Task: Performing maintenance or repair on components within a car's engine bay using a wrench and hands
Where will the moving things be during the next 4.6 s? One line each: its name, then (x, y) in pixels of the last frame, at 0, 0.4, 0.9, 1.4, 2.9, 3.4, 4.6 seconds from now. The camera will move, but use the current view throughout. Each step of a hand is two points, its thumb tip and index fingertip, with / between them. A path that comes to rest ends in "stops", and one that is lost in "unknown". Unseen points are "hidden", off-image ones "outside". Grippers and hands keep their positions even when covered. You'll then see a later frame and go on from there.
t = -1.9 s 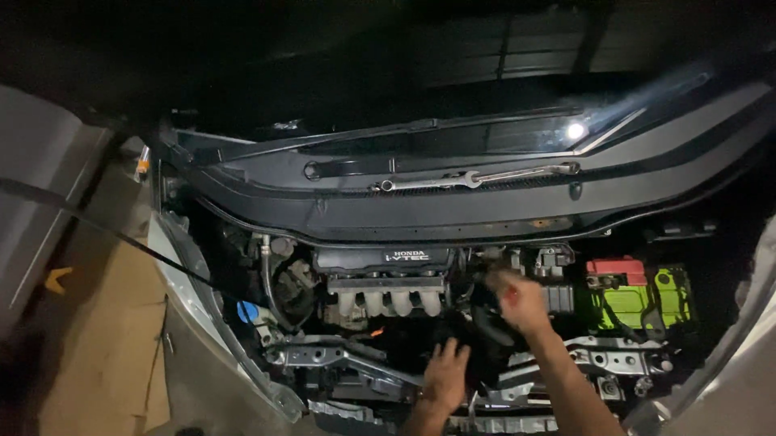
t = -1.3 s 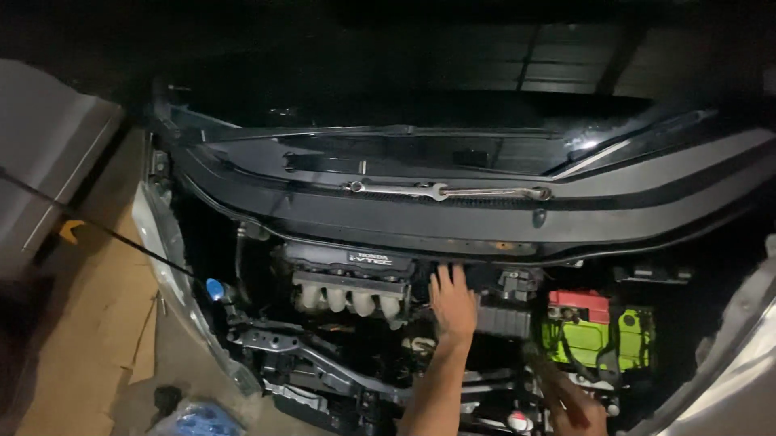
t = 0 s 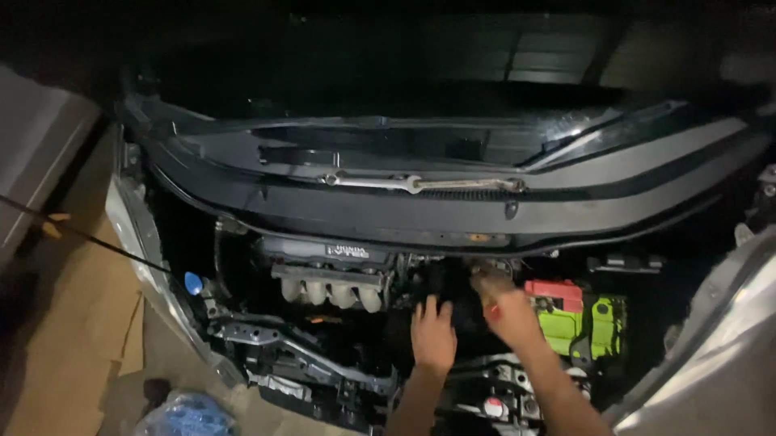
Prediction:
paintbrush with red-tipped handle: (486, 288) (539, 286) (501, 296) (511, 290) (577, 323) (521, 278) (516, 264)
black cloth rag: (439, 291) (444, 279) (447, 281) (444, 280) (464, 299) (452, 300) (450, 324)
left hand: (447, 326)/(446, 304) (452, 311)/(451, 288) (451, 315)/(448, 292) (454, 319)/(447, 289) (464, 303)/(461, 303) (437, 282)/(445, 283) (444, 319)/(453, 323)
right hand: (487, 300)/(480, 280) (518, 286)/(522, 275) (494, 300)/(488, 281) (511, 294)/(501, 279) (566, 333)/(566, 324) (498, 271)/(493, 255) (493, 264)/(492, 261)

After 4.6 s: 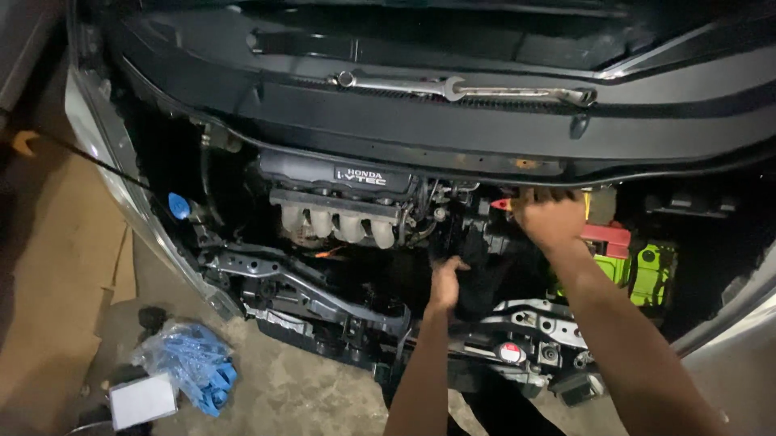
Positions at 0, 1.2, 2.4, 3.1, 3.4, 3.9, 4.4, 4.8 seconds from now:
paintbrush with red-tipped handle: (558, 203) (609, 257) (503, 213) (476, 248) (480, 235) (462, 221) (475, 243) (493, 247)
black cloth rag: (467, 269) (474, 233) (451, 331) (453, 333) (451, 330) (449, 319) (451, 325) (450, 331)
left hand: (461, 264)/(470, 268) (490, 247)/(476, 230) (439, 354)/(439, 318) (432, 344)/(435, 314) (436, 347)/(431, 313) (432, 344)/(440, 312) (436, 342)/(441, 311) (427, 337)/(438, 312)
right hand: (530, 202)/(529, 199) (615, 238)/(595, 248) (503, 213)/(510, 223) (483, 265)/(459, 245) (490, 252)/(475, 240) (451, 224)/(452, 224) (460, 242)/(475, 268) (477, 243)/(493, 276)

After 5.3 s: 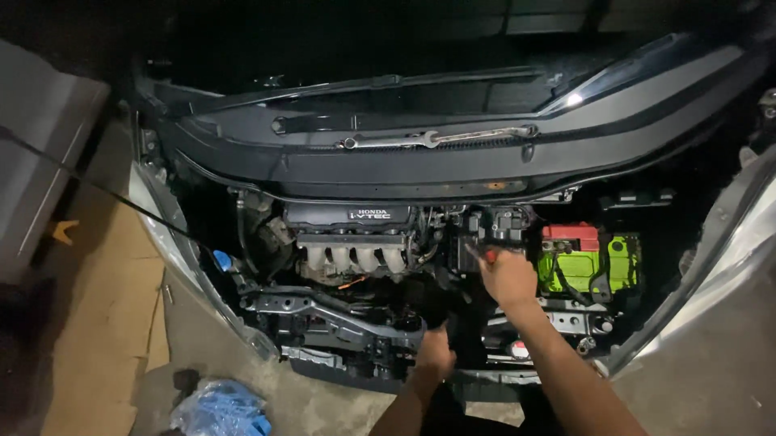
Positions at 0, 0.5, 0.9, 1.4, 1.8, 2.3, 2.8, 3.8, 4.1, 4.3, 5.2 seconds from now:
paintbrush with red-tipped handle: (481, 251) (468, 246) (470, 249) (473, 247) (483, 246) (480, 246) (505, 271) (509, 272) (461, 265) (453, 241) (510, 294)
black cloth rag: (466, 332) (463, 330) (464, 334) (462, 333) (464, 335) (462, 333) (460, 332) (462, 337) (460, 338) (460, 339) (449, 336)
left hand: (450, 349)/(446, 324) (451, 346)/(453, 333) (447, 341)/(452, 321) (445, 349)/(450, 329) (445, 351)/(449, 339) (441, 351)/(448, 331) (445, 350)/(447, 324) (447, 350)/(449, 326) (443, 357)/(450, 335) (439, 358)/(443, 328) (430, 356)/(428, 344)
right hand: (473, 256)/(493, 268) (461, 256)/(463, 256) (460, 258)/(463, 252) (465, 258)/(473, 258) (472, 256)/(478, 252) (470, 257)/(478, 267) (501, 280)/(507, 284) (505, 294)/(505, 281) (454, 269)/(454, 265) (443, 250)/(453, 263) (511, 313)/(501, 308)

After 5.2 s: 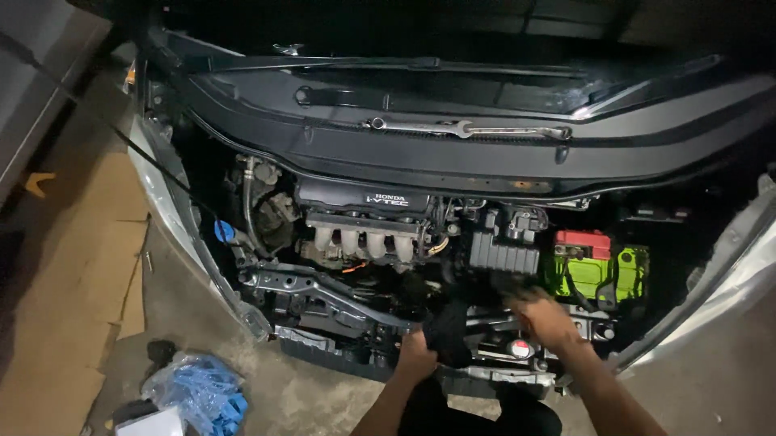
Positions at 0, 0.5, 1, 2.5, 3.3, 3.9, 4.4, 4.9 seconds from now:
paintbrush with red-tipped handle: (518, 296) (548, 290) (534, 298) (562, 266) (562, 254) (548, 255) (503, 234) (503, 260)
black cloth rag: (449, 332) (445, 319) (442, 284) (466, 255) (466, 258) (464, 255) (462, 275) (453, 275)
left hand: (428, 350)/(427, 338) (431, 342)/(438, 333) (432, 304)/(435, 286) (466, 279)/(459, 259) (464, 284)/(461, 266) (463, 292)/(461, 272) (461, 309)/(456, 295) (457, 296)/(446, 289)
right hand: (518, 315)/(507, 308) (547, 282)/(547, 278) (534, 285)/(536, 293) (548, 268)/(550, 264) (558, 254)/(560, 249) (546, 251)/(546, 255) (506, 240)/(506, 250) (498, 267)/(498, 270)

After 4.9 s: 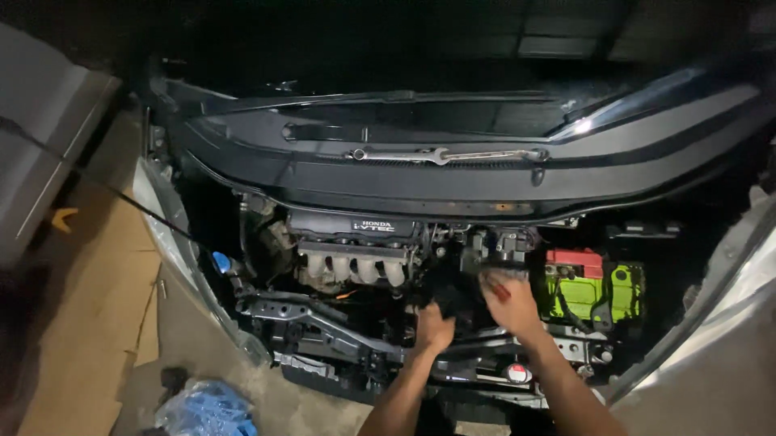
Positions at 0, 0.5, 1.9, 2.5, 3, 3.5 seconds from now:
paintbrush with red-tipped handle: (490, 280) (573, 374) (588, 386) (577, 379) (579, 371) (611, 389)
black cloth rag: (447, 294) (471, 257) (506, 283) (488, 280) (486, 278) (474, 276)
left hand: (451, 317)/(441, 309) (488, 285)/(476, 246) (503, 310)/(518, 303) (479, 296)/(514, 292) (511, 281)/(514, 264) (489, 280)/(497, 264)
right hand: (485, 288)/(486, 290) (573, 369)/(573, 365) (590, 386)/(592, 383) (582, 379)/(582, 377) (582, 374)/(578, 372) (617, 386)/(612, 385)

